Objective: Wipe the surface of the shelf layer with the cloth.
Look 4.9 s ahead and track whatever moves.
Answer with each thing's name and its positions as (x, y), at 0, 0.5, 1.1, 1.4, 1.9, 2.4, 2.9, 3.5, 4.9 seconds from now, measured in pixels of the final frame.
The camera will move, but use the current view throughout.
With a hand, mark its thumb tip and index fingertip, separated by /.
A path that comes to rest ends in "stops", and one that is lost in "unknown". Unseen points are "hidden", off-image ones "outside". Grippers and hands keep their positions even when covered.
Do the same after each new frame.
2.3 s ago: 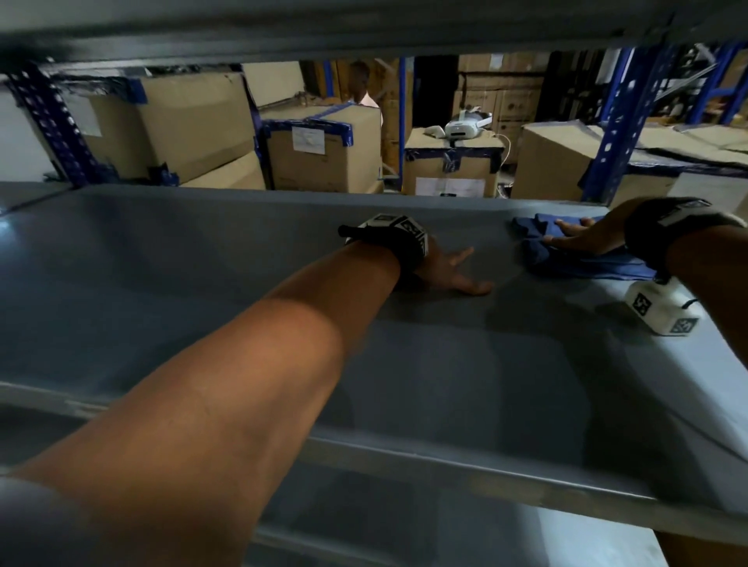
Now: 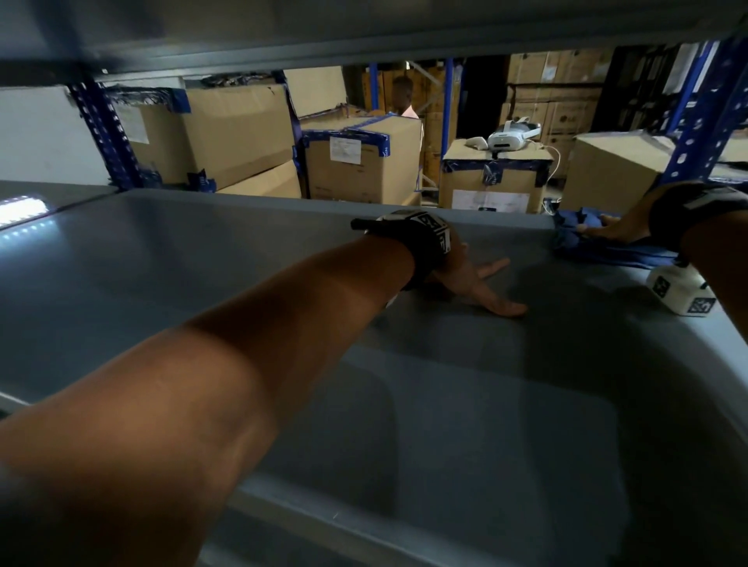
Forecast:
blue cloth: (610, 240) (604, 236) (601, 245) (599, 240) (595, 248) (587, 252) (584, 256) (583, 257) (597, 235)
left hand: (514, 314)/(501, 258) (513, 306)/(500, 256) (513, 303)/(502, 254) (513, 302)/(501, 255) (512, 298)/(500, 250) (516, 299)/(500, 252) (536, 299)/(507, 250) (515, 295)/(499, 249) (518, 293)/(504, 248)
right hand: (563, 221)/(601, 219) (575, 224)/(584, 213) (559, 241)/(580, 218) (549, 232)/(580, 219) (578, 234)/(586, 223) (558, 247)/(570, 232) (548, 255)/(579, 240) (562, 261)/(591, 244) (572, 236)/(615, 219)

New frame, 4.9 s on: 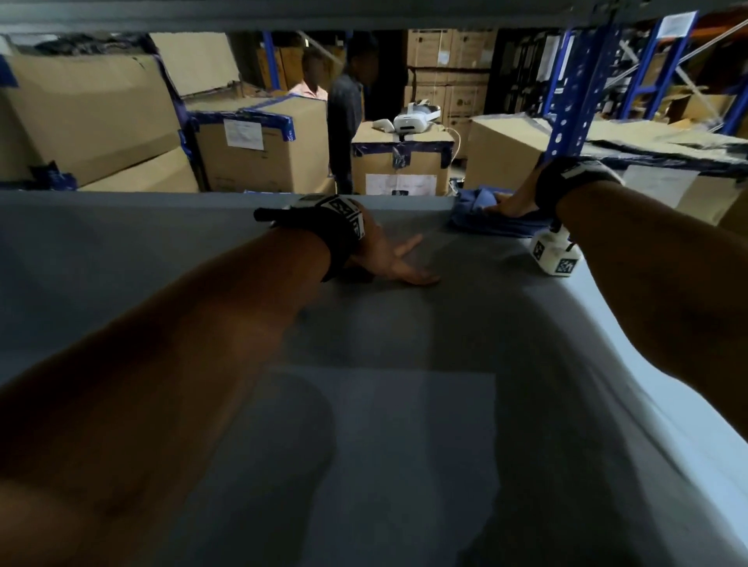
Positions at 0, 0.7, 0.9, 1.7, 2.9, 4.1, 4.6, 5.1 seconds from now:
blue cloth: (498, 213) (464, 226) (460, 218) (435, 213) (416, 221) (408, 230) (428, 280) (424, 295)
left hand: (433, 279)/(416, 234) (441, 275)/(409, 237) (425, 282)/(400, 240) (331, 269)/(302, 232) (331, 268)/(302, 228) (331, 263)/(307, 225) unknown
right hand: (477, 216)/(511, 197) (447, 216)/(455, 203) (446, 215)/(451, 202) (414, 214)/(426, 189) (401, 218)/(406, 199) (383, 229)/(399, 220) (401, 289)/(394, 246) (396, 306)/(393, 259)

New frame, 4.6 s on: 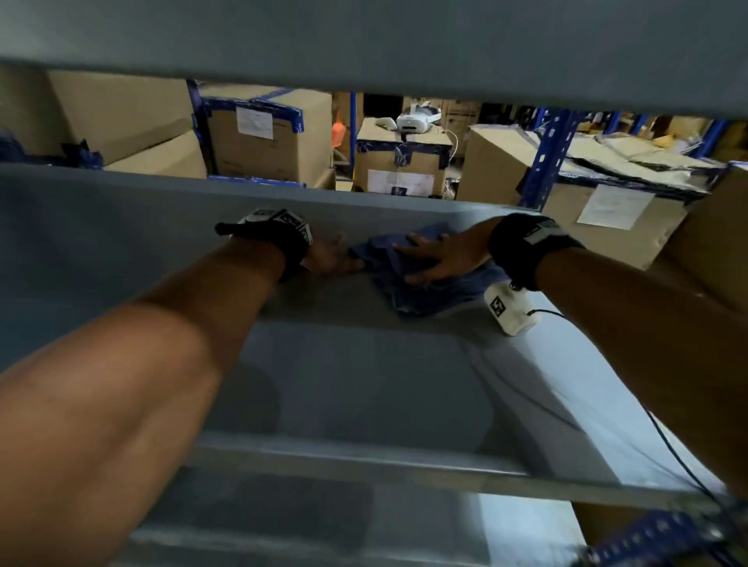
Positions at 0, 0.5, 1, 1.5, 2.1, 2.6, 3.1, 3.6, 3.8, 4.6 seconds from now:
blue cloth: (430, 270) (428, 281) (443, 318) (462, 346) (473, 399) (502, 409) (502, 401) (532, 418) (558, 383) (511, 414)
right hand: (409, 275)/(403, 241) (406, 289)/(404, 252) (430, 335)/(429, 283) (425, 364)/(446, 307) (444, 430)/(442, 363) (460, 429)/(477, 348) (438, 394)/(450, 343) (476, 404)/(469, 349) (526, 363)/(518, 320) (452, 400)/(448, 341)

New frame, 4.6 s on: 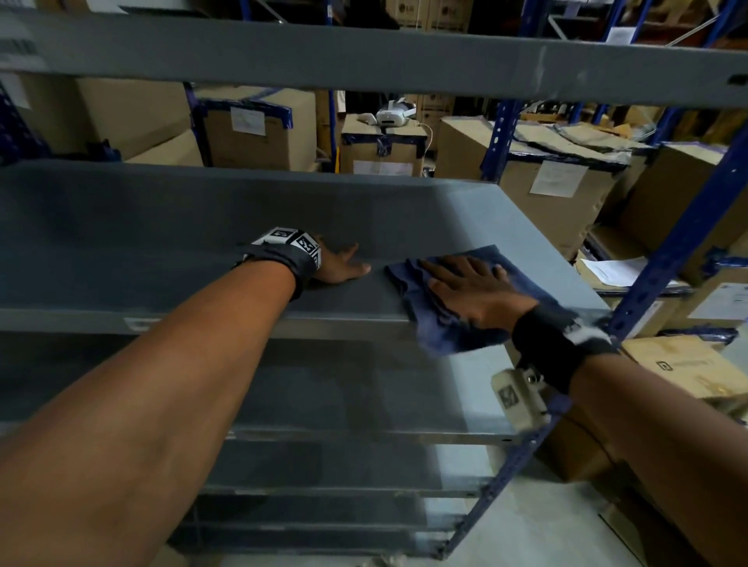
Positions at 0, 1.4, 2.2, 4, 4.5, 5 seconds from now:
blue cloth: (467, 298) (447, 248) (449, 244) (443, 226) (475, 220) (447, 214)
left hand: (368, 269)/(349, 245) (373, 260)/(354, 241) (373, 252)/(358, 230) (387, 221)/(372, 206) stops
right hand: (429, 289)/(426, 260) (434, 239)/(432, 216) (433, 237)/(435, 223) (432, 217)/(441, 206) (469, 212)/(484, 201) (439, 211)/(448, 208)

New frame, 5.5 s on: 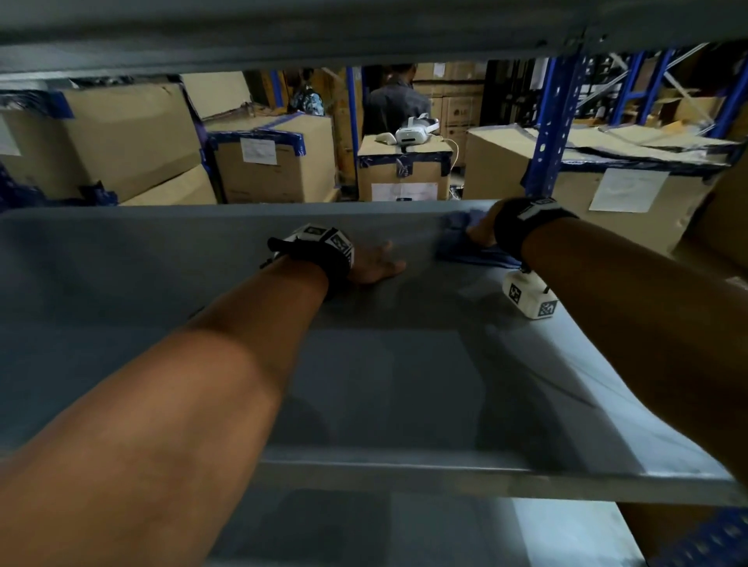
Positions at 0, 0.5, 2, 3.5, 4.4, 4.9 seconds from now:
blue cloth: (473, 238) (470, 235) (445, 223) (427, 292) (378, 406) (386, 361)
left hand: (399, 262)/(384, 240) (400, 266)/(380, 238) (400, 262)/(386, 241) (382, 306)/(355, 275) (357, 379)/(373, 339) (446, 369)/(418, 321)
right hand: (458, 236)/(477, 233) (452, 234)/(472, 226) (424, 229)/(428, 212) (393, 270)/(414, 258) (405, 341)/(419, 311) (481, 358)/(479, 322)

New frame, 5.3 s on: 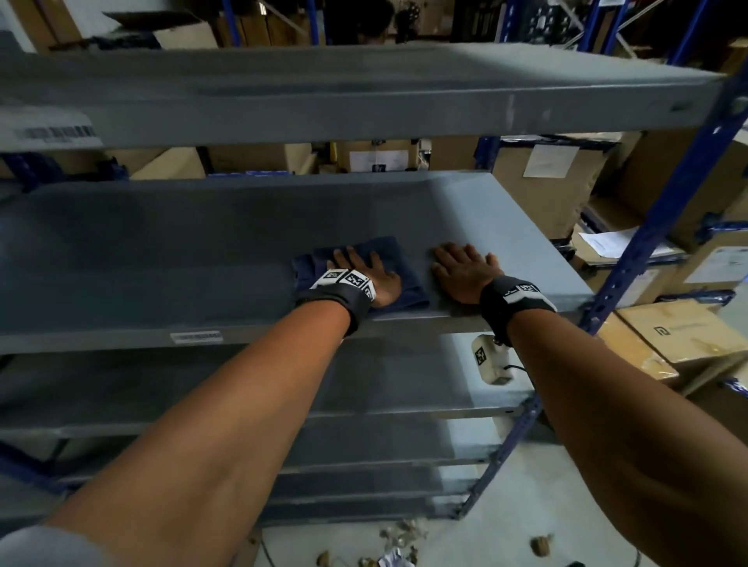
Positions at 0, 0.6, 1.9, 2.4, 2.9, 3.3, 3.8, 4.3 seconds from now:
blue cloth: (360, 277) (363, 291) (366, 274) (356, 255) (352, 246) (355, 244) (374, 247) (334, 238)
left hand: (392, 275)/(371, 256) (404, 288)/(399, 264) (421, 281)/(397, 259) (400, 256)/(375, 245) (397, 248)/(377, 231) (408, 241)/(378, 231) (420, 251)/(406, 233) (390, 235)/(363, 224)
right hand: (435, 265)/(434, 247) (438, 265)/(434, 246) (427, 260)/(430, 241) (424, 244)/(421, 225) (429, 235)/(425, 222) (425, 228)/(421, 214) (427, 241)/(426, 223) (428, 228)/(428, 216)

